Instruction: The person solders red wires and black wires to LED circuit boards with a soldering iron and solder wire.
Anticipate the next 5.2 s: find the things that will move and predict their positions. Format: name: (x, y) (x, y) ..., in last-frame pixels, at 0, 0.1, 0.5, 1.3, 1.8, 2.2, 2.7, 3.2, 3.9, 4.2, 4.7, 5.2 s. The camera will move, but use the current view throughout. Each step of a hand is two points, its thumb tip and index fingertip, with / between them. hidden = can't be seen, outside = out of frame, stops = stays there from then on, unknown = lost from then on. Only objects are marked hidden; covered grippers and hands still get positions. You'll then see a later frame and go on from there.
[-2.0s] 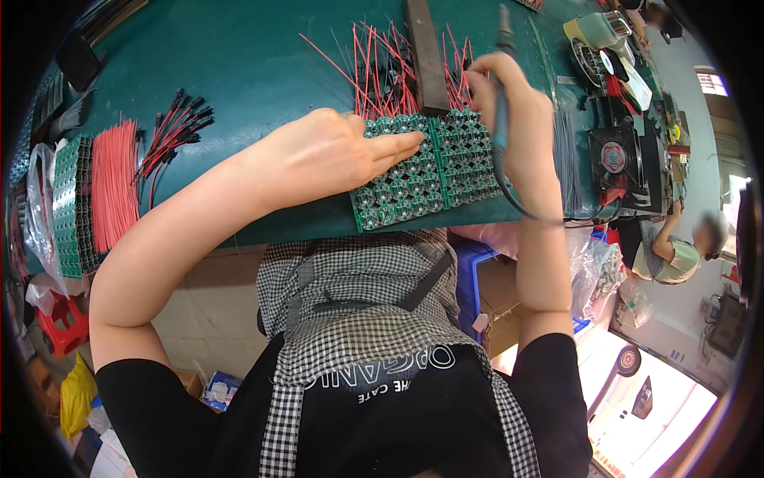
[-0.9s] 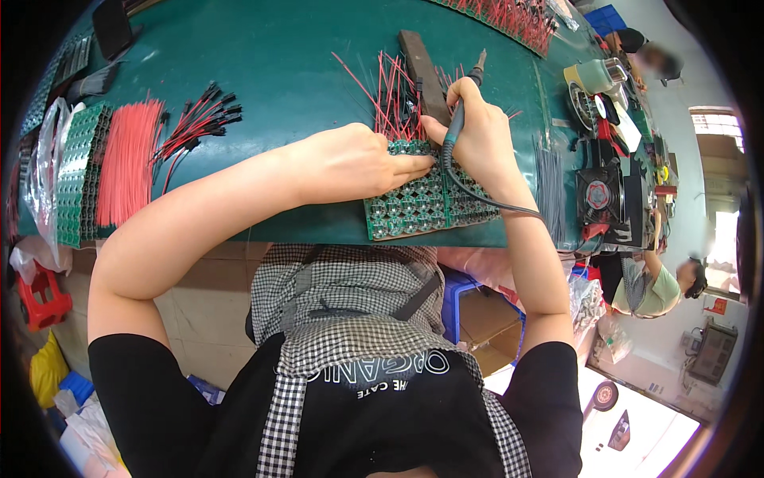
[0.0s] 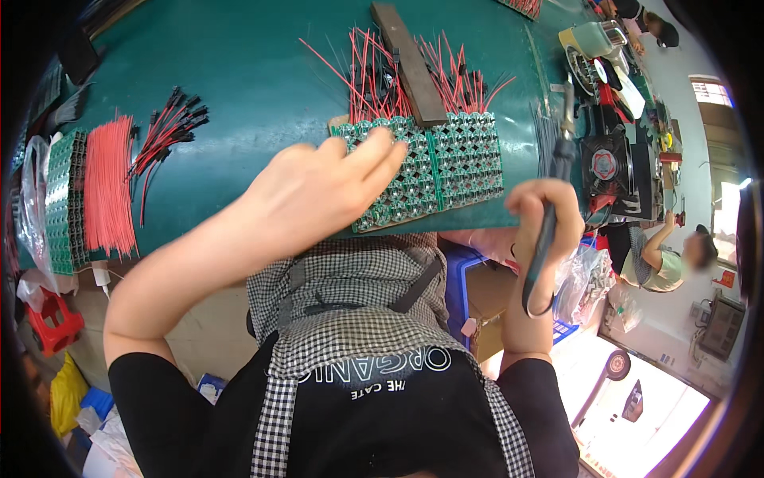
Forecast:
soldering iron: (560, 173) (563, 220) (501, 259) (469, 251) (451, 275) (440, 266) (436, 264) (438, 263) (450, 250) (443, 240) (430, 243) (436, 243)
thin solder wire: hidden (343, 214) (240, 186) (345, 210) (359, 222) (364, 219) (365, 216) (366, 216) (362, 194) (370, 189) stops
left hand: (350, 184)/(384, 156) (328, 208)/(342, 190) (237, 207)/(247, 197) (326, 219)/(330, 214) (340, 231)/(346, 223) (345, 229)/(350, 223) (347, 228)/(352, 221) (348, 227)/(352, 222) (342, 206)/(346, 194) (349, 204)/(355, 194) stops
right hand: (523, 194)/(529, 191) (542, 266)/(540, 222) (559, 362)/(544, 254) (481, 277)/(490, 253) (460, 293)/(472, 276) (445, 279)/(457, 266) (439, 282)/(452, 267) (440, 281)/(452, 266) (454, 271)/(465, 252) (448, 259)/(459, 239) (430, 278)/(444, 248) (441, 266)/(450, 245)

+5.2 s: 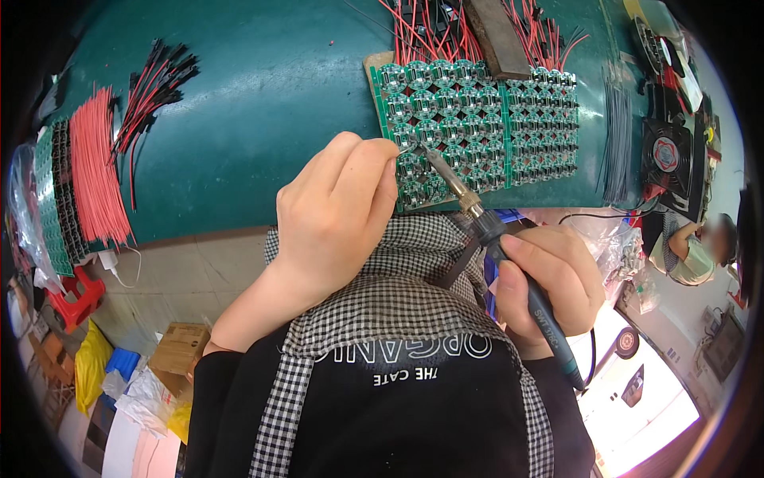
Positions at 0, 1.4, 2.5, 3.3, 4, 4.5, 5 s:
soldering iron: (489, 229) (480, 237) (466, 216) (500, 208) (481, 208) (500, 188) (479, 174)
thin solder wire: (405, 149) (414, 155) (410, 122) (406, 117) (409, 121) (393, 97) (399, 99)
left hand: (384, 163)/(388, 154) (393, 166)/(395, 159) (387, 141)/(393, 127) (381, 133)/(386, 121) (389, 143)/(395, 126) (371, 115)/(374, 101) (376, 116)/(380, 102)
right hand: (491, 257)/(507, 238) (478, 263)/(486, 247) (459, 245)/(466, 227) (500, 242)/(521, 212) (472, 246)/(491, 217) (505, 220)/(529, 194) (481, 208)/(498, 180)

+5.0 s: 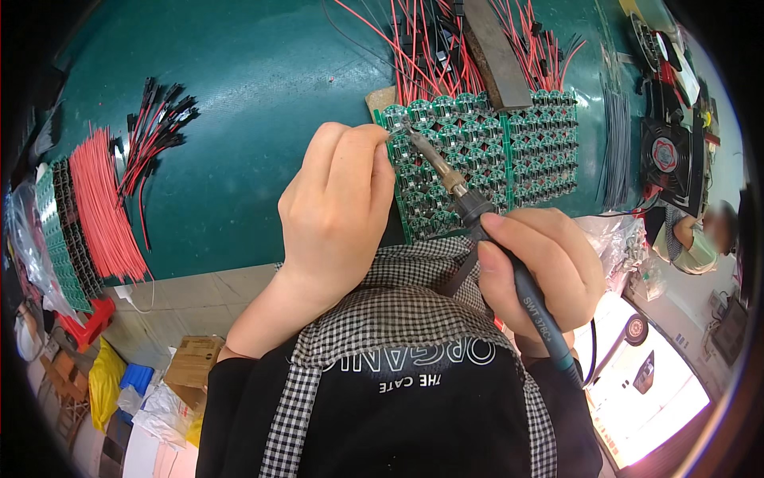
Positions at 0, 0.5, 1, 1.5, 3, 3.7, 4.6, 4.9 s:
soldering iron: (474, 208) (477, 208) (463, 220) (486, 204) (491, 198) (505, 202) (497, 215) (511, 210)
thin solder wire: (395, 131) (395, 134) (390, 133) (399, 128) (394, 137) (413, 130) stops
left hand: (374, 149)/(377, 138) (375, 149)/(378, 135) (364, 149)/(368, 141) (379, 147)/(383, 132) (369, 158)/(374, 148) (390, 152)/(395, 138) stops
right hand: (477, 237)/(492, 215) (478, 243)/(493, 221) (465, 253)/(474, 235) (493, 235)/(513, 211) (510, 232)/(524, 208) (521, 237)/(534, 219) (503, 256)/(519, 233) (524, 248)/(542, 221)

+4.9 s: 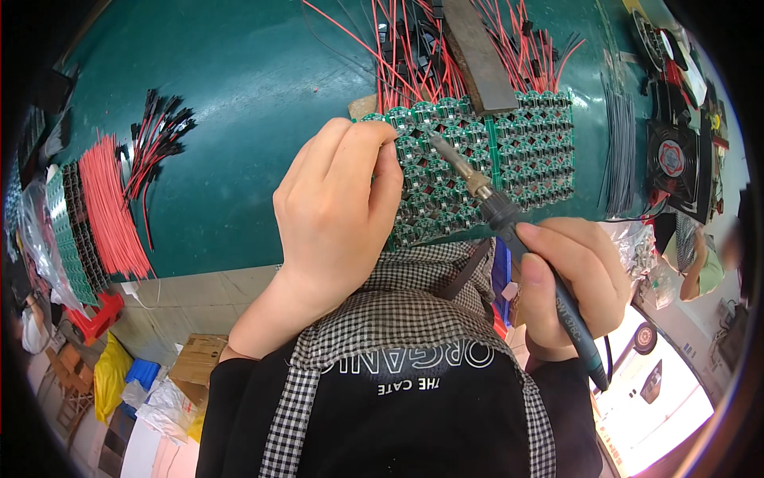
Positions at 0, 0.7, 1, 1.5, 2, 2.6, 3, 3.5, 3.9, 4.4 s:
soldering iron: (500, 213) (502, 197) (508, 194) (510, 183) (519, 190) (478, 208) (505, 243) (494, 233) (512, 237) (499, 195)
thin solder wire: (403, 134) (404, 132) (405, 131) (407, 131) (408, 135) (407, 133) (406, 162) (413, 158) (409, 165) (401, 172)
right hand: (515, 252)/(531, 224) (525, 228)/(538, 204) (538, 222)/(543, 201) (548, 210)/(544, 191) (557, 213)/(554, 200) (485, 248)/(498, 226) (528, 276)/(529, 258) (507, 260)/(519, 248) (527, 270)/(536, 251) (529, 222)/(535, 207)

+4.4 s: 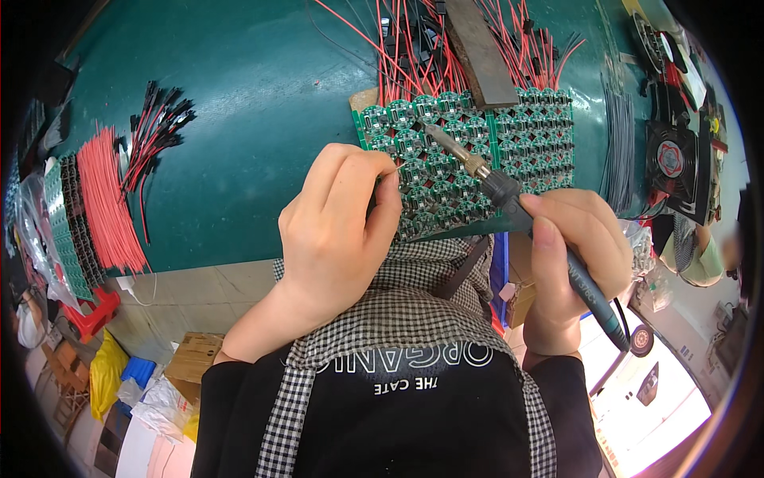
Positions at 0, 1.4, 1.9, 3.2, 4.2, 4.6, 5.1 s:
soldering iron: (501, 190) (475, 233) (478, 225) (485, 246) (472, 257) (474, 257) (513, 280)
thin solder wire: (402, 166) (411, 149) (404, 154) (421, 173) (416, 172) (412, 174) (414, 198)
left hand: (380, 176)/(385, 171) (394, 166)/(397, 153) (380, 167)/(381, 160) (405, 189)/(407, 178) (400, 188)/(401, 181) (393, 186)/(392, 183) (393, 206)/(395, 202)
right hand: (531, 217)/(536, 201) (478, 268)/(484, 256) (488, 262)/(490, 247) (490, 277)/(497, 263) (479, 289)/(481, 279) (477, 291)/(478, 278) (526, 312)/(536, 292)

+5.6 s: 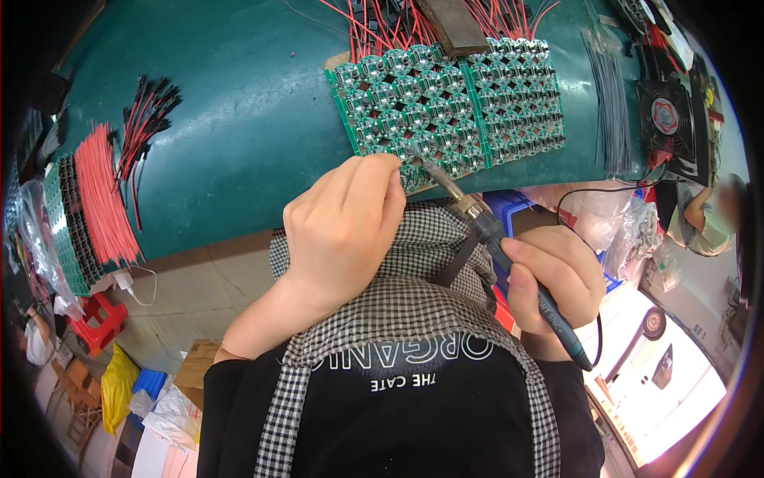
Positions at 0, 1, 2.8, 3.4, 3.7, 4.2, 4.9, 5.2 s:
soldering iron: (487, 228) (489, 224) (482, 231) (493, 243) (495, 262) (484, 231) (487, 228) (491, 236)
left hand: (387, 178)/(389, 170) (391, 176)/(390, 167) (387, 179)/(387, 168) (379, 185)/(379, 183) (378, 178)/(387, 176) (380, 176)/(381, 171) (382, 182)/(383, 177) (381, 183)/(381, 178)
right hand: (507, 260)/(518, 247) (506, 268)/(521, 233) (509, 266)/(518, 243) (515, 273)/(521, 253) (511, 294)/(517, 274) (512, 283)/(513, 244) (505, 268)/(516, 256) (516, 273)/(525, 263)

